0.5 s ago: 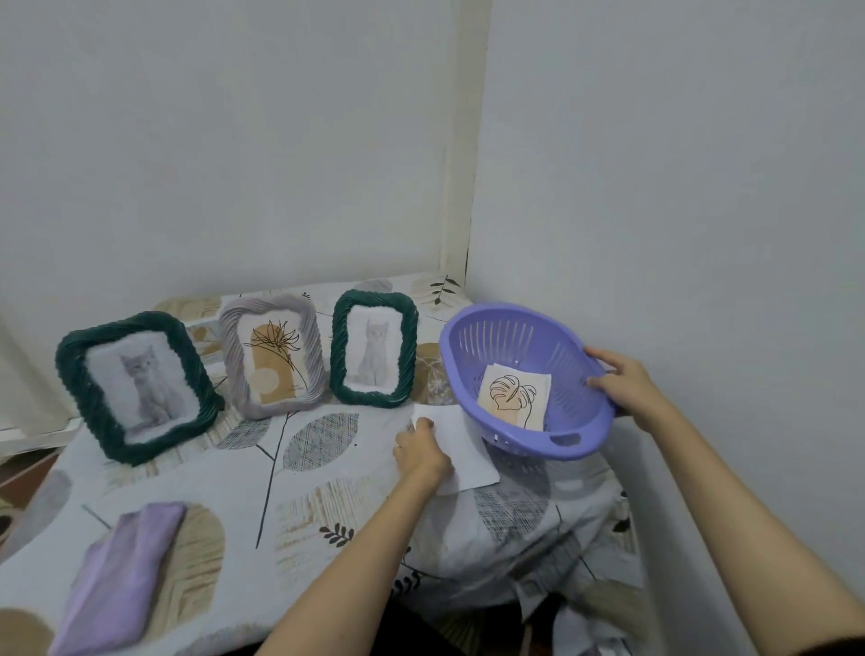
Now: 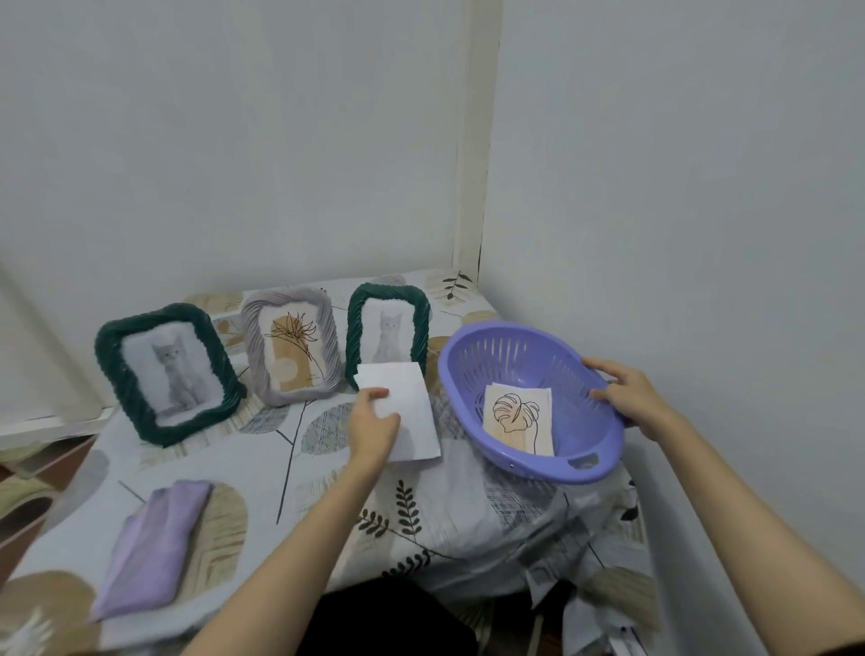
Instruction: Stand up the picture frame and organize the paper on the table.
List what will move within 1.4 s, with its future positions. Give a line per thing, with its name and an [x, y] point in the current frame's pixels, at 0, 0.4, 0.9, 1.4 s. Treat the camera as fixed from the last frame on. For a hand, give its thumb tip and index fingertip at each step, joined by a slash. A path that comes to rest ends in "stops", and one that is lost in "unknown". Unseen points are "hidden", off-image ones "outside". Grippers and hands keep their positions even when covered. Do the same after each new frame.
white paper with cat print: [400, 410] [391, 348] [517, 352] [520, 415]
left hand: [390, 417]/[385, 392] [384, 364]/[338, 315] [480, 337]/[497, 343] [497, 403]/[492, 397]
right hand: [599, 395]/[581, 362] [580, 391]/[580, 362] [527, 364]/[520, 345] [548, 421]/[548, 418]

